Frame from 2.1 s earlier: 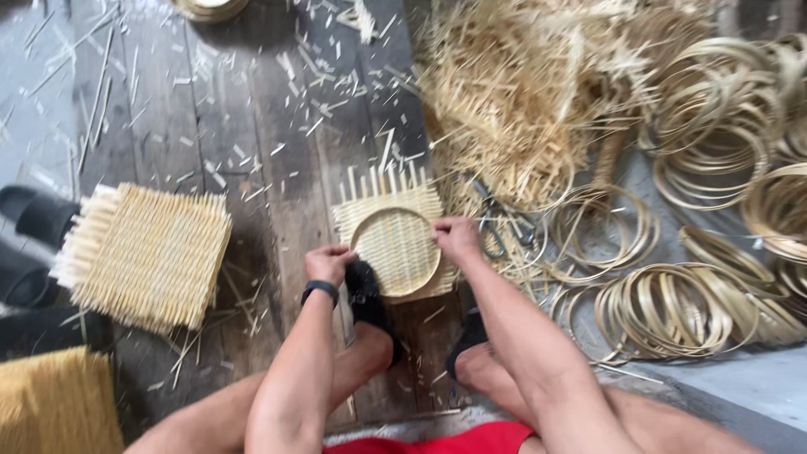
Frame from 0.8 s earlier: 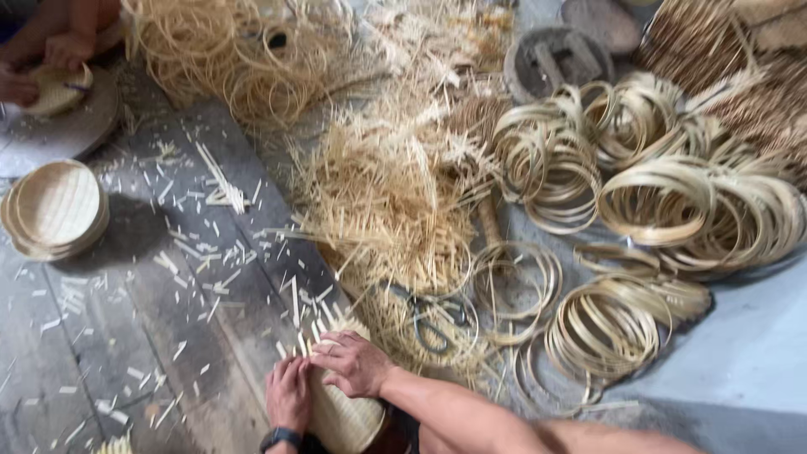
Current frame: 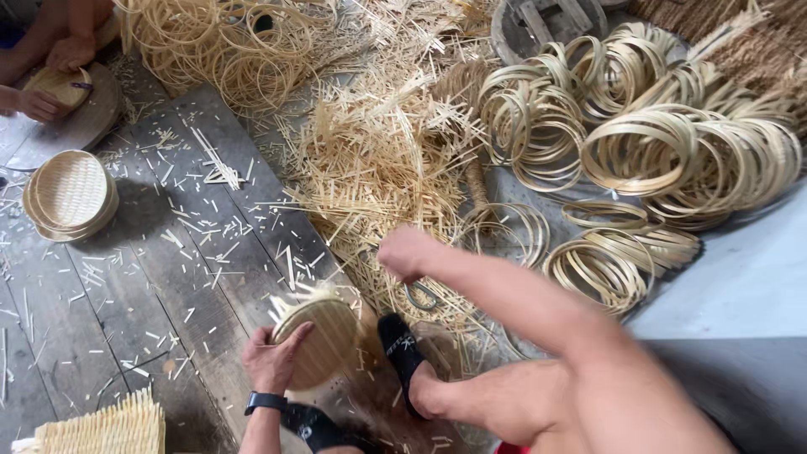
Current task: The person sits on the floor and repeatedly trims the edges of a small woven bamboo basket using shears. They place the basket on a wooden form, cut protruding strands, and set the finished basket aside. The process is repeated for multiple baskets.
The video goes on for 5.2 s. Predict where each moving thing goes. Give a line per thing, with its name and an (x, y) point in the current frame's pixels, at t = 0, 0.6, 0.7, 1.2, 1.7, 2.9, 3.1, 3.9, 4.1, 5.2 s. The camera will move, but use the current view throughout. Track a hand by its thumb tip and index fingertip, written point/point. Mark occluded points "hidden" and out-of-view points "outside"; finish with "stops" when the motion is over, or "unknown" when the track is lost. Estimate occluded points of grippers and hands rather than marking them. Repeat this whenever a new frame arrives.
metal shears: (420, 293) (420, 293) (416, 268) (423, 279) (418, 322) (386, 284) (427, 281) (436, 321) (400, 301) (378, 283)
round wooden form: (318, 343) (326, 350) (327, 345) (318, 335) (333, 331) (338, 327) stops
woven bamboo basket mat: (315, 340) (316, 320) (314, 316) (307, 309) (317, 313) (333, 321) (335, 321) (341, 319) (339, 320) (340, 329)
bamboo hoop: (315, 343) (325, 353) (326, 348) (318, 337) (334, 332) (339, 327) (339, 326) (344, 324) (342, 323) (343, 330)
left hand: (307, 329)/(283, 334) (335, 361)/(300, 344) (351, 355)/(308, 334) (349, 342)/(309, 318) (361, 336)/(308, 329) (362, 344)/(319, 311) (364, 336)/(319, 311) (367, 344)/(327, 314) (367, 335)/(327, 312) (357, 332)/(294, 314)
right hand: (394, 268)/(404, 271) (427, 305)/(433, 268) (424, 295)/(433, 265) (418, 303)/(421, 297) (414, 333)/(425, 306) (408, 290)/(411, 277) (422, 292)/(435, 289) (456, 343)/(465, 316) (421, 324)/(432, 293) (404, 278)/(411, 278)

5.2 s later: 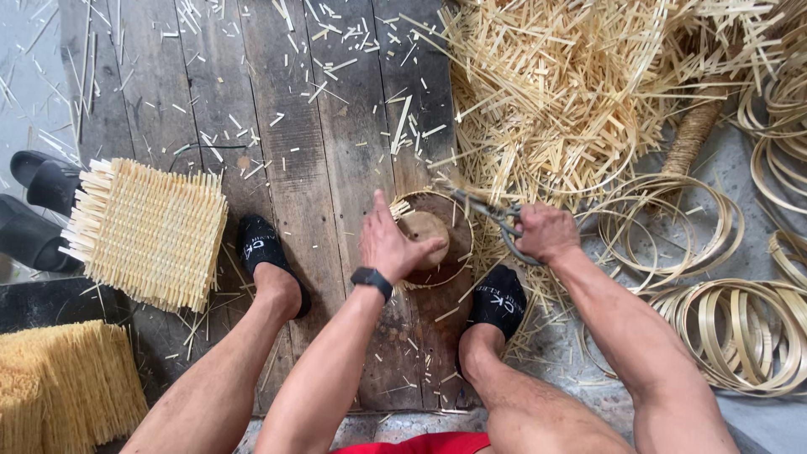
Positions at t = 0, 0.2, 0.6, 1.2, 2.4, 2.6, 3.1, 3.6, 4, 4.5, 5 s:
metal shears: (499, 217) (514, 215) (484, 201) (492, 221) (489, 218) (483, 217) (481, 219) (472, 220) (528, 195) stops
round wooden form: (427, 237) (427, 239) (425, 236) (417, 239) (421, 243) (424, 242) (423, 249) (420, 255) (425, 256) (432, 262) (430, 262)
woven bamboo basket mat: (425, 236) (426, 239) (422, 233) (413, 234) (420, 242) (423, 242) (423, 249) (420, 255) (425, 256) (432, 262) (430, 262)
bamboo hoop: (427, 237) (427, 239) (425, 236) (417, 239) (420, 243) (423, 242) (423, 249) (420, 255) (425, 256) (432, 262) (430, 262)
left hand: (441, 249)/(384, 190) (441, 242)/(375, 190) (438, 239)/(383, 182) (444, 261)/(401, 217) (444, 270)/(420, 212) (448, 269)/(431, 214) (432, 284)/(447, 232) (408, 296)/(449, 256) (437, 264)/(420, 217) (426, 208)/(418, 204) (395, 252)/(393, 248)
right hand: (521, 216)/(528, 220) (506, 227)/(530, 205) (509, 201)/(516, 201) (510, 225)/(519, 217) (502, 221)/(519, 218) (498, 233)/(518, 209) (496, 230)/(520, 226) (490, 220)/(504, 215) (530, 223)/(557, 208) (457, 243)/(463, 242) (462, 253)/(465, 252)

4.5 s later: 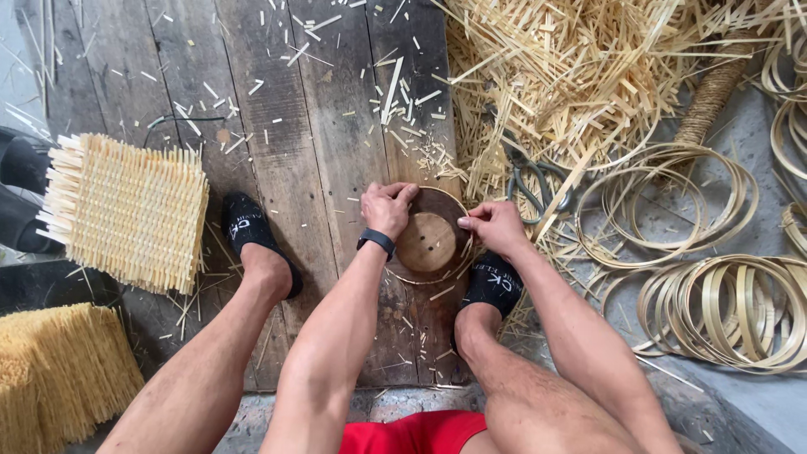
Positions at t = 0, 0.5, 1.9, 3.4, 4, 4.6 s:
round wooden form: (426, 236) (425, 235) (461, 226) (393, 197) (393, 197) hidden
woven bamboo basket mat: (426, 236) (422, 238) (379, 240) hidden hidden hidden
bamboo hoop: (426, 236) (422, 238) (379, 240) hidden hidden hidden
woven bamboo basket mat: (129, 212) (129, 212) (129, 212) (121, 188) (96, 194) (385, 204)
left hand: (420, 178)/(412, 174) (388, 225)/(386, 221) (344, 220)/(347, 222) (202, 224)/(177, 217) (83, 205)/(25, 180) (381, 265)/(375, 235)
right hand: (453, 215)/(460, 214) (458, 226)/(461, 224) (488, 230)/(462, 205) (438, 216)/(434, 229) (446, 213)/(437, 219) (434, 198)/(438, 192)

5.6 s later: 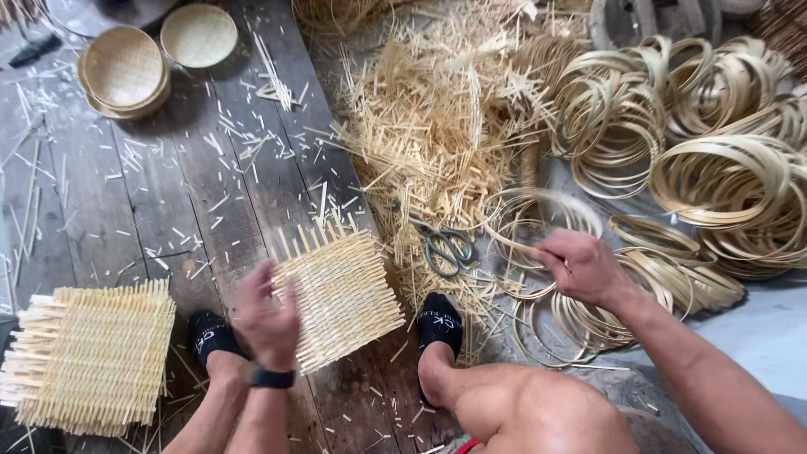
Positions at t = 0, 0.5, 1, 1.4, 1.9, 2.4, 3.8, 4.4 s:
woven bamboo basket mat: (334, 298) (334, 298) (334, 298) (334, 298) (334, 298) (334, 298) (334, 298) (339, 277)
bamboo hoop: (542, 227) (285, 204) (316, 252) (334, 260) (327, 252) (341, 287) (340, 294) (342, 287)
left hand: (297, 282)/(273, 266) (301, 274)/(312, 263) (221, 230)/(248, 248) (244, 244)/(253, 268) (248, 262)/(267, 270) (298, 298)/(289, 295) (299, 279)/(293, 276) (317, 250)/(315, 243)
right hand: (532, 262)/(533, 262) (367, 188)/(353, 187) (349, 191)/(338, 221) (349, 197)/(349, 223) (369, 210)/(365, 223) (369, 263)/(369, 257) (346, 301)/(340, 259) (330, 338)/(311, 296)

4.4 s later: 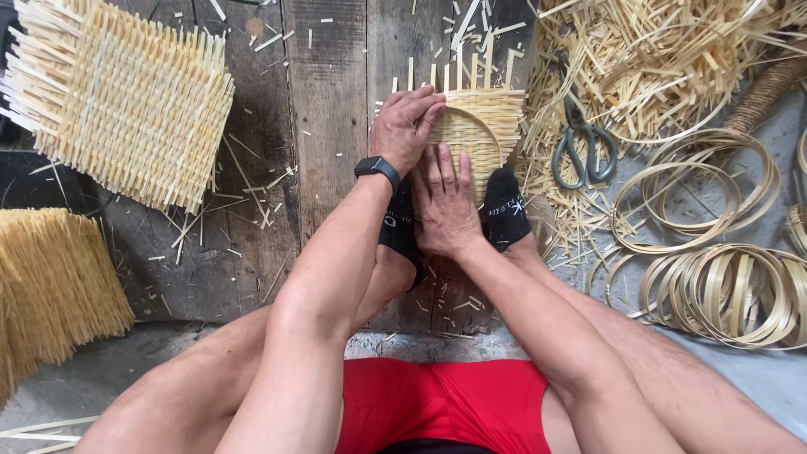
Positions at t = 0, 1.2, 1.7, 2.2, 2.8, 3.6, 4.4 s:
metal shears: (580, 141) (580, 141) (580, 141) (570, 162) (591, 244) (538, 198) (525, 154)
round wooden form: hidden hidden (442, 155) (443, 164) (451, 165) (470, 166) (471, 173)
woven bamboo basket mat: (456, 145) (442, 165) (441, 147) (439, 159) (446, 162) (466, 161) (465, 168)
bamboo hoop: (454, 158) (443, 166) (442, 158) (443, 164) (451, 165) (470, 166) (471, 173)
left hand: (450, 97)/(448, 84) (462, 140)/(442, 103) (438, 211)/(455, 201) (479, 172)/(447, 122) (480, 182)/(433, 133) (496, 182)/(456, 136) (484, 200)/(477, 136)
right hand: (415, 209)/(412, 152) (523, 85)/(515, 102) (590, 175)/(594, 168) (562, 192)/(567, 176) (579, 261)/(597, 257) (532, 213)/(556, 203) (548, 167)/(574, 158)

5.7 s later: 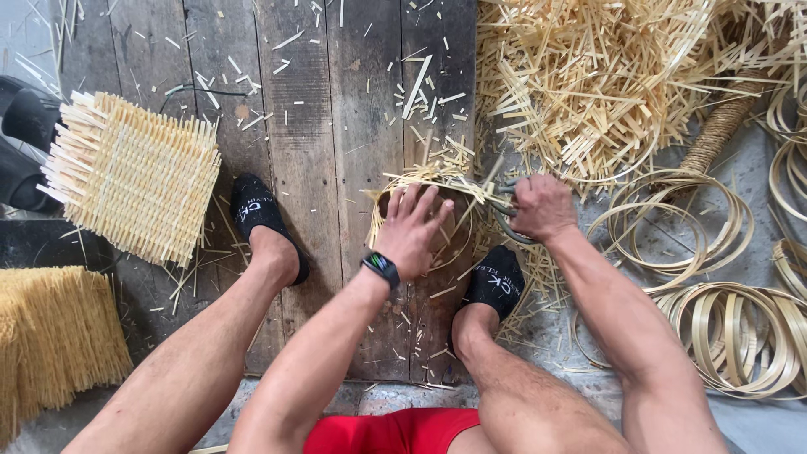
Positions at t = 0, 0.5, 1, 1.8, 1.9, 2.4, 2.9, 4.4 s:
metal shears: (494, 199) (494, 202) (503, 206) (485, 185) (496, 187) (491, 195) (477, 180) (506, 193)
round wooden form: (426, 223) (421, 213) (422, 215) (415, 205) (419, 209) (418, 215) (419, 218) (423, 227)
bamboo hoop: (426, 223) (421, 213) (422, 215) (415, 205) (419, 209) (418, 215) (419, 218) (423, 227)
left hand: (439, 253)/(451, 200) (451, 234)/(430, 192) (439, 251)/(445, 206) (444, 230)/(396, 175) (443, 237)/(409, 178) (442, 245)/(432, 187) (427, 259)/(446, 206) (441, 267)/(428, 200)
right hand: (512, 195)/(525, 193) (506, 194)/(525, 191) (511, 196)/(527, 191) (523, 185)/(526, 192) (528, 183)/(531, 189) (508, 193)/(524, 183) (508, 181)/(519, 178) (526, 194)/(538, 196)

